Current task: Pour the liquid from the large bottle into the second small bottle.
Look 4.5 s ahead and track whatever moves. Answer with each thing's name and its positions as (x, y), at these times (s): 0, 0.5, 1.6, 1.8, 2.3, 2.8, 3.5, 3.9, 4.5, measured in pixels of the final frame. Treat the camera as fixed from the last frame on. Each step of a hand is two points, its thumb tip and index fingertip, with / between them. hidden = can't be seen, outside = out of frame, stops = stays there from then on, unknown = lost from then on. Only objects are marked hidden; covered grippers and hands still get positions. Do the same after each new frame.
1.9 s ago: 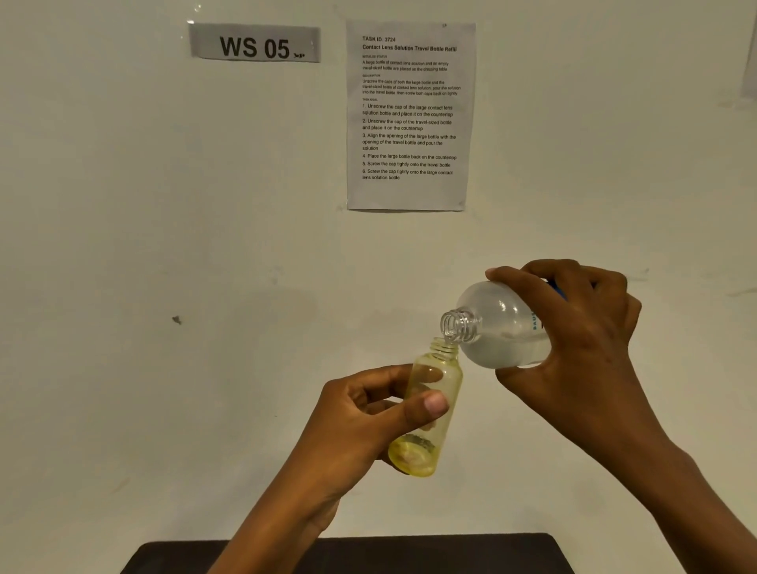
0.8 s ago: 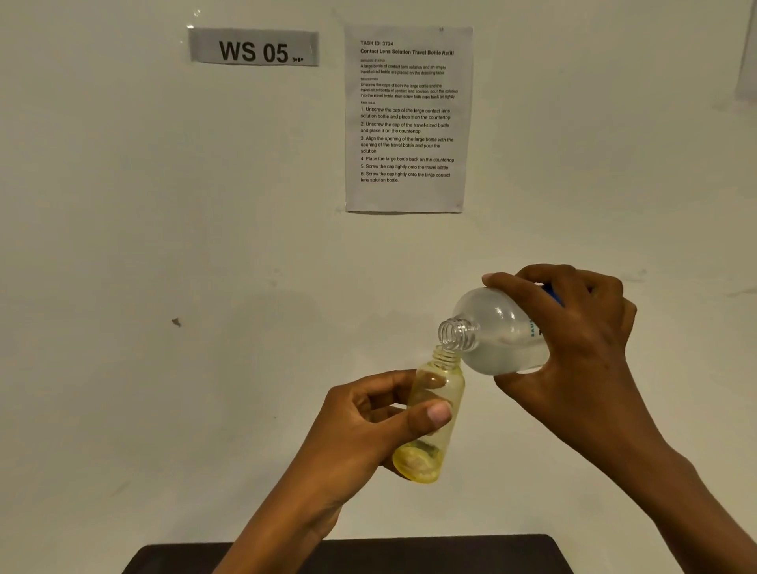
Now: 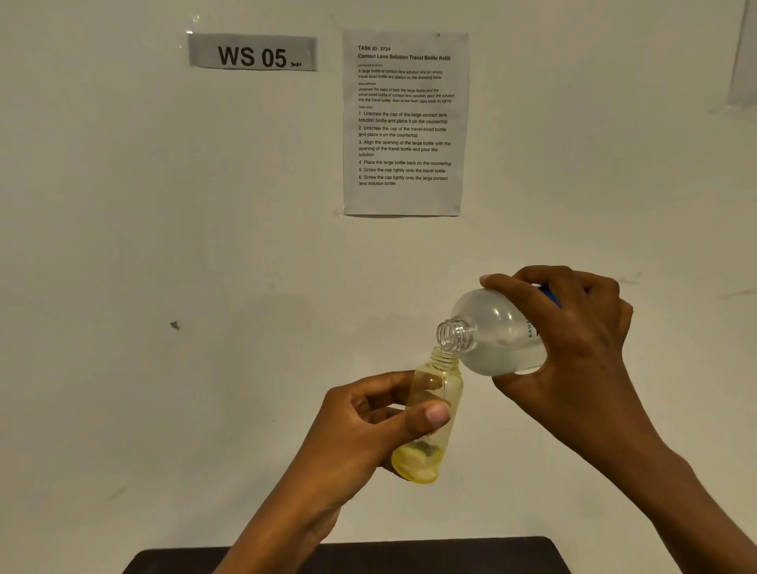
left hand: (447, 409)/(451, 384) (444, 411)/(448, 379) (452, 410)/(448, 381) (464, 406)/(450, 382) (464, 404)/(453, 380) (459, 407)/(453, 382) (445, 412)/(447, 381) (447, 414)/(449, 381) (467, 409)/(453, 381)

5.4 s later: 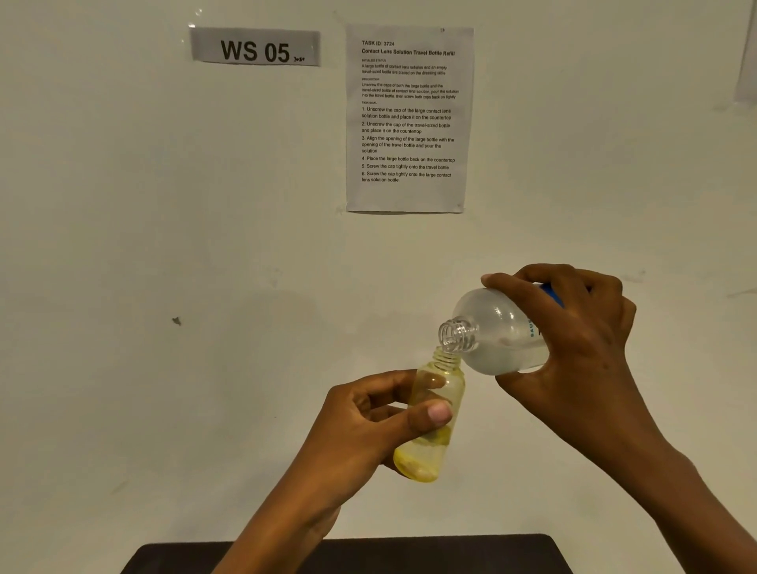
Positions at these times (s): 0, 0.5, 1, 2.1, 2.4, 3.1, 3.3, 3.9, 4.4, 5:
left hand: (447, 410)/(452, 385) (446, 411)/(449, 378) (445, 409)/(447, 375) (447, 412)/(455, 385) (448, 411)/(450, 377) (450, 409)/(452, 379) (447, 404)/(452, 373) (440, 401)/(440, 367) (439, 398)/(441, 365) (451, 397)/(442, 371)
right hand: (492, 361)/(486, 279) (489, 364)/(483, 281) (492, 361)/(482, 279) (494, 362)/(485, 278) (493, 361)/(484, 280) (492, 366)/(484, 282) (486, 372)/(485, 285) stops

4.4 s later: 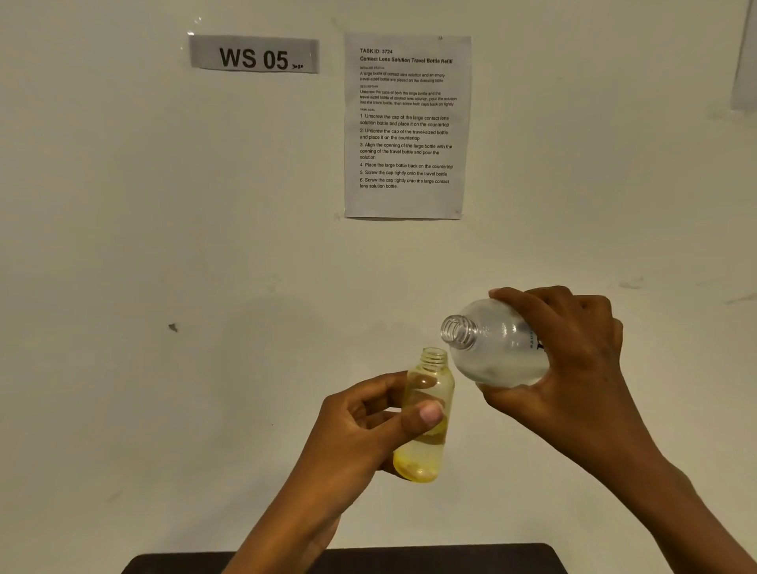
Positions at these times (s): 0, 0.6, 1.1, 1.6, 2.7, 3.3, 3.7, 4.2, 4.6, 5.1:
right hand: (478, 384)/(488, 297) (479, 382)/(483, 297) (486, 377)/(481, 295) (486, 373)/(480, 291) (492, 366)/(484, 286) (490, 366)/(483, 287) (490, 370)/(482, 289) (488, 374)/(479, 290) (493, 368)/(480, 290) (492, 369)/(479, 290)

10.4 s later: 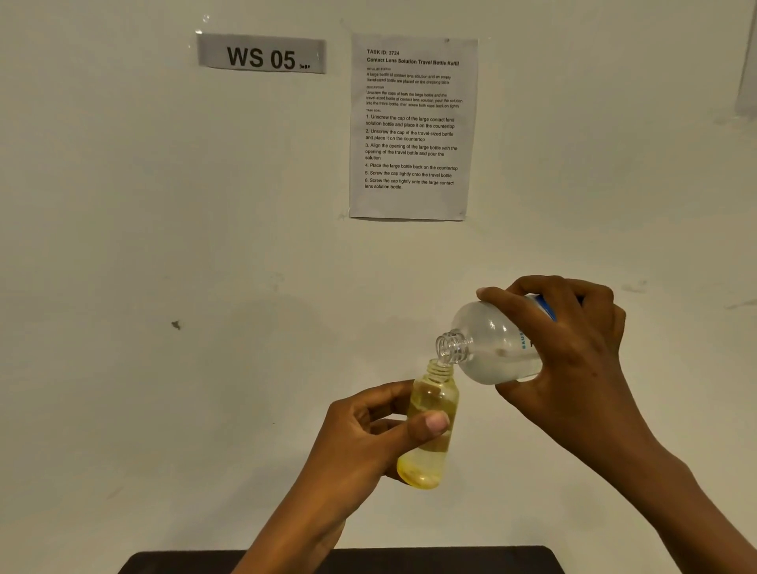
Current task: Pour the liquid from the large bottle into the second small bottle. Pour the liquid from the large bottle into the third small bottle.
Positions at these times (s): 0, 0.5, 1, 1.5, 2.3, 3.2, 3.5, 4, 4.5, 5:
large clear bottle with blue label: (510, 342) (509, 342) (509, 344) (511, 342) (509, 342) (492, 481) outside outside outside outside
small yellow bottle: (428, 426) (428, 423) (428, 426) (430, 428) (430, 429) (424, 523) outside outside outside outside
left hand: (443, 422)/(442, 389) (444, 420)/(443, 386) (443, 422)/(440, 388) (444, 424)/(443, 388) (445, 425)/(444, 395) (436, 521)/(425, 475) outside outside outside outside
right hand: (492, 374)/(482, 293) (490, 373)/(480, 294) (491, 376)/(481, 295) (493, 376)/(483, 293) (493, 375)/(482, 294) (449, 509)/(481, 433) outside/(488, 551) outside outside outside

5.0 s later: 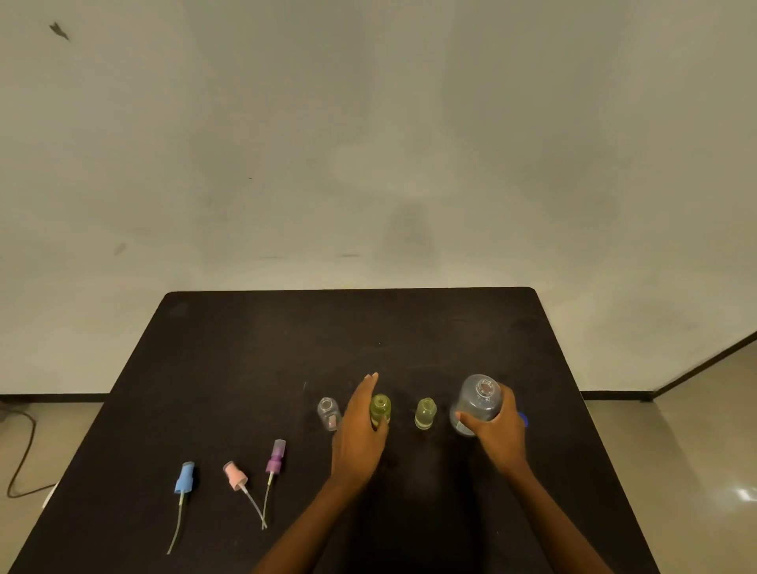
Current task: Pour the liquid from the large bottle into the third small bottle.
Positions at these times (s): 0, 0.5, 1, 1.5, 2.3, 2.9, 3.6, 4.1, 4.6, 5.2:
large clear bottle with blue label: (477, 404) (475, 404) (491, 344) (586, 57) outside outside outside outside outside outside
small clear bottle: (329, 413) (329, 414) (355, 328) (395, 155) (363, 40) (358, 74) (362, 74) (366, 71) (361, 70) (359, 67)
left hand: (385, 415)/(371, 371) (337, 422)/(326, 402) (369, 333)/(359, 308) (428, 154)/(430, 96) (414, 34)/outside (428, 73)/(403, 10) (433, 69)/(409, 12) (442, 57)/outside (401, 72)/outside (398, 65)/outside
right hand: (457, 419)/(485, 385) (457, 419)/(484, 385) (466, 356)/(497, 308) (494, 130)/outside outside (507, 9)/outside outside outside outside outside

